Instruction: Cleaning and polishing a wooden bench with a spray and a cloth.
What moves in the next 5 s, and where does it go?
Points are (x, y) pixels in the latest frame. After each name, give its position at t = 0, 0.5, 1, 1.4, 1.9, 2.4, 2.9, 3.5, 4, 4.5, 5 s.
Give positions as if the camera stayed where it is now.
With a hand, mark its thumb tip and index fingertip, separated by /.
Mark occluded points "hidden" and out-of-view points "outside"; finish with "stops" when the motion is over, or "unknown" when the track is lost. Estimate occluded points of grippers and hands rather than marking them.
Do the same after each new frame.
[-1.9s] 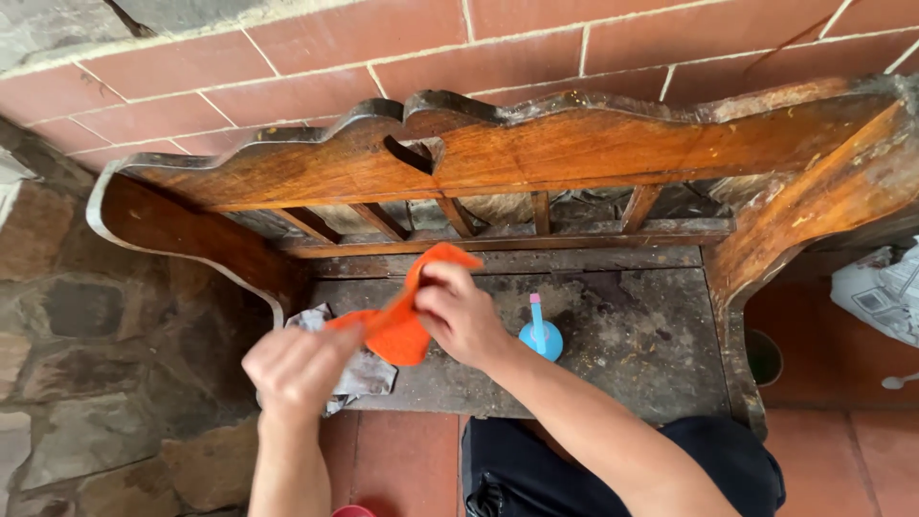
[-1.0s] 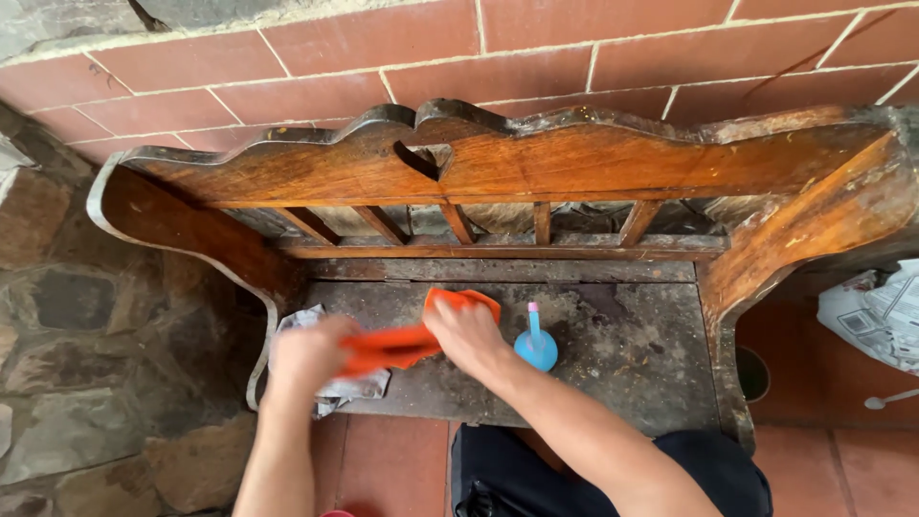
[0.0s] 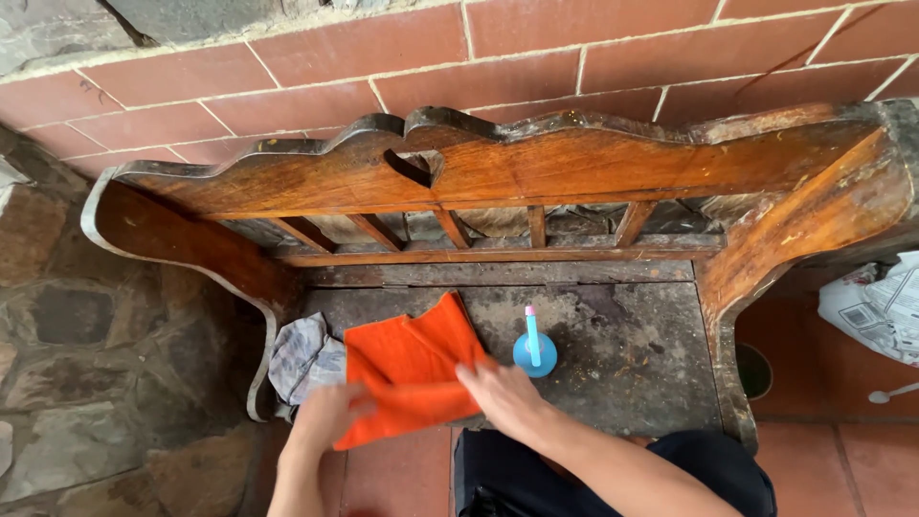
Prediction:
orange cloth: (411, 373) (426, 360) (435, 361) (415, 364) (390, 334) (425, 376) (436, 351) (334, 288) (474, 128) (488, 127) (449, 130)
left hand: (369, 404)/(363, 392) (432, 345)/(407, 305) (422, 344)/(407, 356) (369, 383)/(374, 374) (346, 365)/(345, 351) (408, 385)/(403, 373) (463, 370)/(441, 329) (351, 285)/(337, 267) (543, 136)/(537, 94) (562, 123)/(573, 88) (520, 135)/(524, 103)
right hand: (479, 402)/(475, 388) (444, 459)/(442, 432) (442, 415)/(442, 393) (444, 398)/(443, 374) (446, 363)/(428, 344) (465, 375)/(466, 352) (528, 463)/(506, 434) (546, 225)/(558, 169) (553, 169)/(618, 55) (553, 170)/(613, 47) (551, 175)/(627, 44)

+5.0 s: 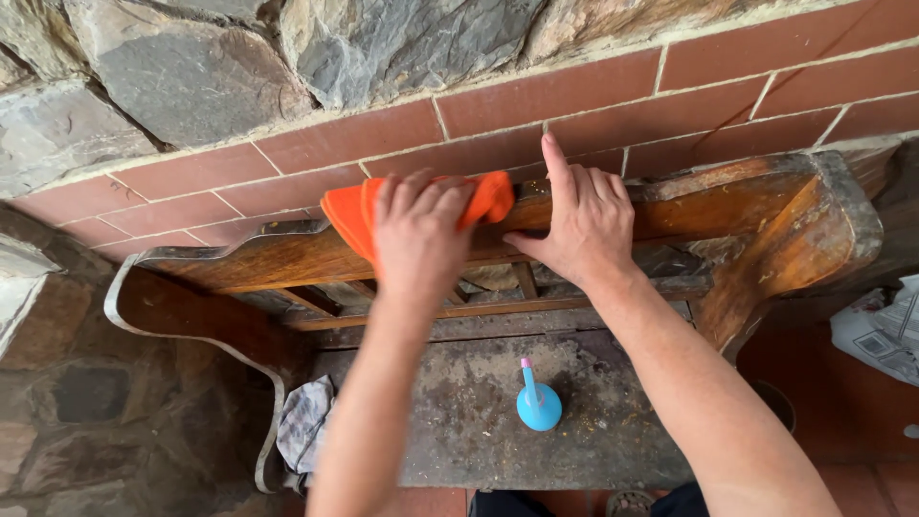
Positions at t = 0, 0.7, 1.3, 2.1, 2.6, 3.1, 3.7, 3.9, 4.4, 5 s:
orange cloth: (409, 214) (408, 215) (406, 207) (403, 219) (473, 200) (459, 211) (436, 242) (493, 264) (441, 259) (329, 311)
left hand: (474, 212)/(474, 184) (476, 203)/(465, 183) (438, 209)/(441, 185) (480, 213)/(460, 188) (512, 211)/(548, 175) (524, 216)/(536, 195) (482, 246)/(491, 227) (532, 281)/(560, 259) (479, 265)/(491, 247) (354, 299)/(360, 283)
right hand: (512, 240)/(553, 132) (513, 245)/(557, 136) (512, 244)/(551, 144) (532, 253)/(538, 140) (563, 252)/(579, 139) (560, 226)/(575, 139) (560, 214)/(581, 150) (562, 210)/(577, 155) (556, 212)/(584, 170) (540, 203)/(571, 170)

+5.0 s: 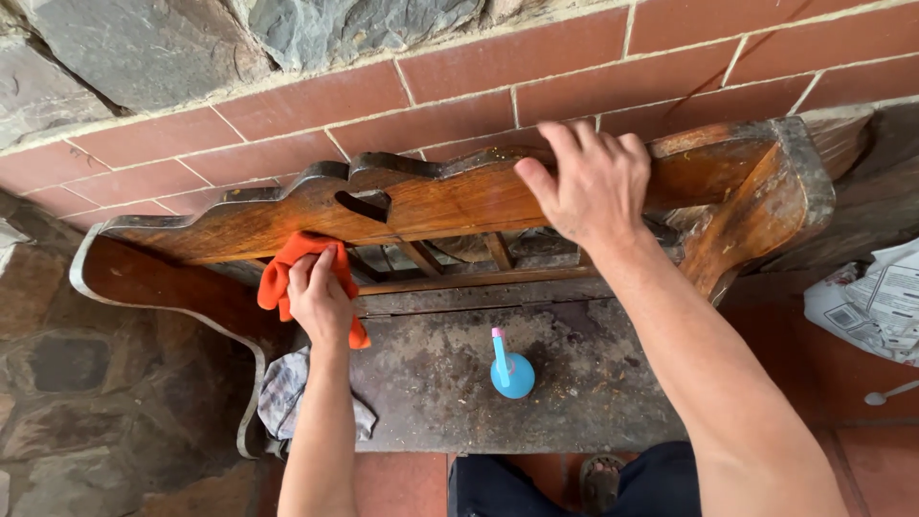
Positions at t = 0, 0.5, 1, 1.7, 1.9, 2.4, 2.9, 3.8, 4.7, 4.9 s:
orange cloth: (304, 280) (357, 260) (315, 222) (404, 177) (355, 186) (345, 193) (345, 196) (344, 183) (337, 179) (393, 202)
left hand: (330, 268)/(335, 252) (380, 256)/(385, 242) (350, 207)/(350, 196) (471, 159)/(466, 142) (407, 161)/(390, 140) (354, 136)/(338, 125) (357, 134)/(345, 123) (378, 164)/(376, 144) (361, 149)/(335, 136) (453, 205)/(458, 185)
right hand: (514, 167)/(548, 133) (440, 191)/(459, 142) (451, 194)/(469, 140) (470, 194)/(490, 107) (469, 200)/(475, 114) (472, 200)/(475, 137) (471, 201)/(478, 136) (470, 200)/(480, 136) (465, 189)/(485, 112) (467, 198)/(485, 113)

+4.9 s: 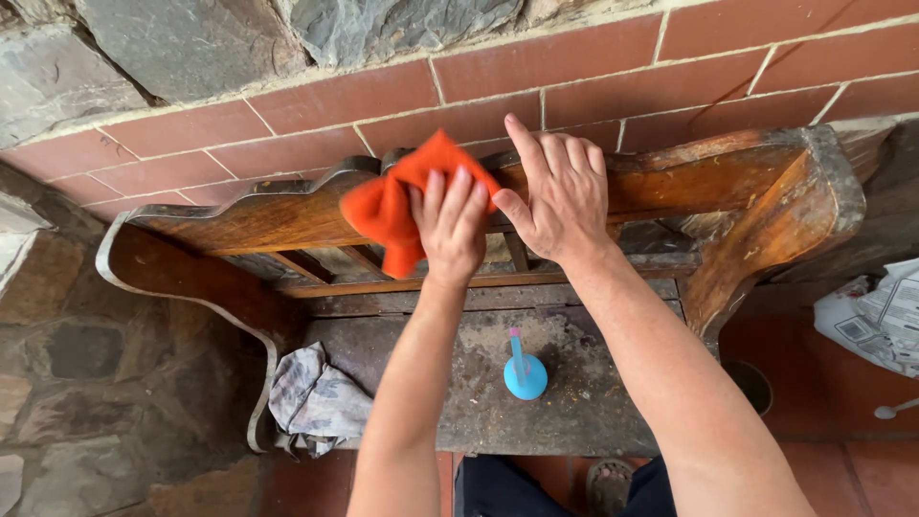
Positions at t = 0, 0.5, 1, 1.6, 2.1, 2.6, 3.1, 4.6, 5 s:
orange cloth: (414, 201) (357, 201) (348, 212) (475, 185) (461, 192) (487, 193) (583, 178) (474, 228) (538, 203)
left hand: (474, 206)/(481, 186) (376, 170)/(303, 171) (369, 187)/(330, 171) (535, 144)/(520, 117) (487, 174)/(467, 140) (391, 113)/(399, 100) (579, 277)/(592, 239) (488, 238)/(486, 220) (540, 232)/(537, 216)
right hand: (495, 200)/(515, 115) (492, 210)/(521, 113) (490, 197)/(516, 112) (521, 191)/(553, 99) (501, 199)/(504, 135) (488, 188)/(495, 136) (576, 216)/(572, 194) (618, 138)/(627, 161) (617, 142)/(633, 165)

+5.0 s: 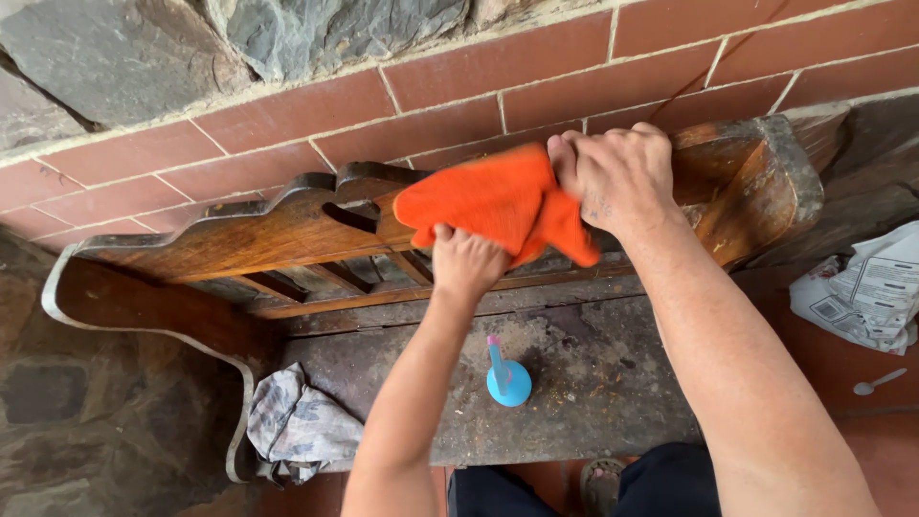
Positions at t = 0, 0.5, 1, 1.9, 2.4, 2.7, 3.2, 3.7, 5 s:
orange cloth: (495, 205) (457, 192) (427, 229) (464, 207) (444, 191) (518, 177) (510, 186) (464, 193) (585, 187)
left hand: (500, 235)/(496, 218) (500, 214)/(455, 175) (466, 242)/(448, 211) (508, 223)/(485, 194) (484, 221)/(442, 172) (544, 182)/(530, 136) (518, 197)/(489, 130) (463, 213)/(463, 129) (417, 155)/(417, 144)
right hand: (560, 141)/(579, 163) (560, 139)/(580, 170) (562, 137)/(580, 170) (561, 138)/(580, 169) (558, 141)/(582, 174) (585, 174)/(587, 171) (552, 166)/(558, 108) (500, 201)/(496, 133) (615, 210)/(598, 183)

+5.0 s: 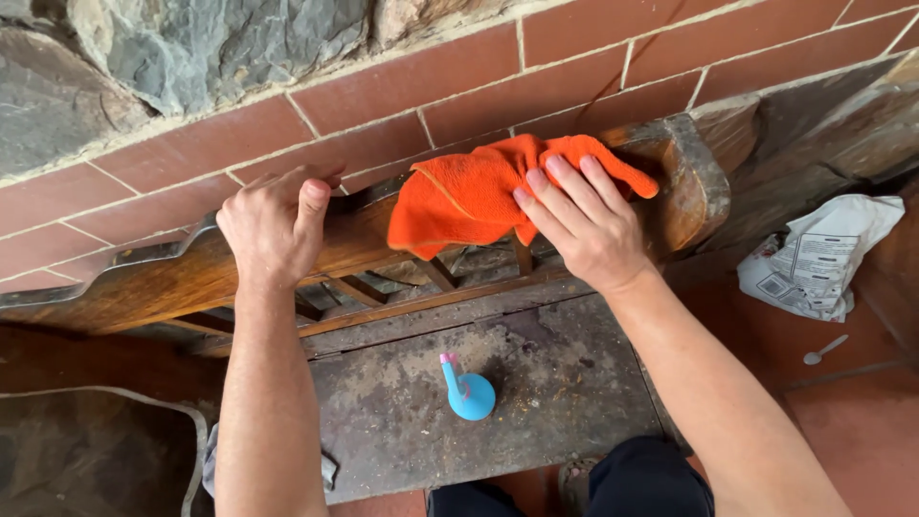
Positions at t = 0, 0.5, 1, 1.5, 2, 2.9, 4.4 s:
orange cloth: (510, 191) (481, 186) (483, 231) (522, 223) (517, 211) (513, 237) (610, 182)
left hand: (327, 177)/(336, 164) (357, 186)/(330, 157) (458, 246)/(459, 228) (531, 244)/(541, 220) (517, 236)/(527, 208) (527, 265)/(550, 225) (623, 215)/(646, 177)
right hand: (542, 211)/(522, 186) (497, 254)/(487, 243) (518, 272)/(535, 239) (504, 287)/(529, 231) (505, 298)/(543, 225) (613, 267)/(602, 209) (621, 251)/(621, 214)

